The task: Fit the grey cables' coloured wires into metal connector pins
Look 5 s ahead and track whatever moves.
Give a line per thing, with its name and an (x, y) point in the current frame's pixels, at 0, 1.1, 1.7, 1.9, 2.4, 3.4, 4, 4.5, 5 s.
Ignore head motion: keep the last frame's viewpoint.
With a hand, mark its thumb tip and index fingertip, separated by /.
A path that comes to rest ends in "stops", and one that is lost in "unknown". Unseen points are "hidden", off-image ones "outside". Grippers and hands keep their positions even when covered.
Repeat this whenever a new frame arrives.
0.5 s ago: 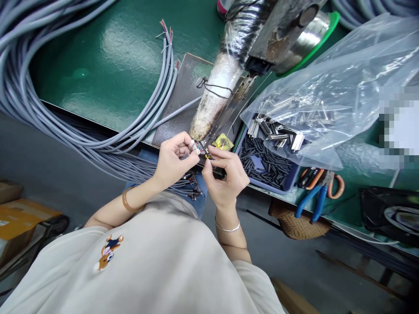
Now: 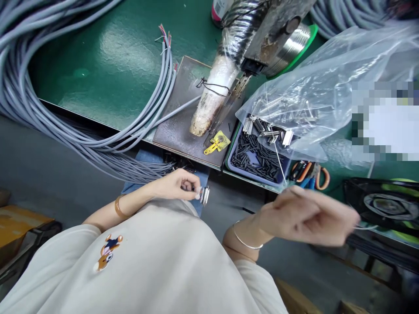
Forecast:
grey cable with metal connector: (204, 194) (201, 171) (206, 167) (201, 164) (200, 159) (202, 145) stops
thin silver solder wire: hidden (234, 152) (242, 146) (229, 149) (231, 148) (229, 134) (225, 130) stops
left hand: (200, 197)/(197, 195) (200, 175)/(197, 169) (198, 176)/(197, 164) (198, 175)/(194, 170) (200, 169)/(195, 168) (198, 149)/(194, 152) (197, 147)/(194, 150) (197, 146)/(193, 149) (196, 151)/(195, 155)

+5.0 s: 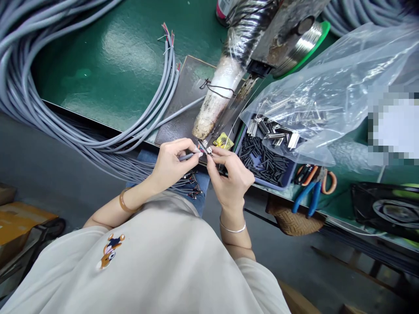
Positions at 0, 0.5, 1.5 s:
left hand: (198, 154)/(197, 157) (197, 160)/(199, 161) (200, 148)/(199, 148)

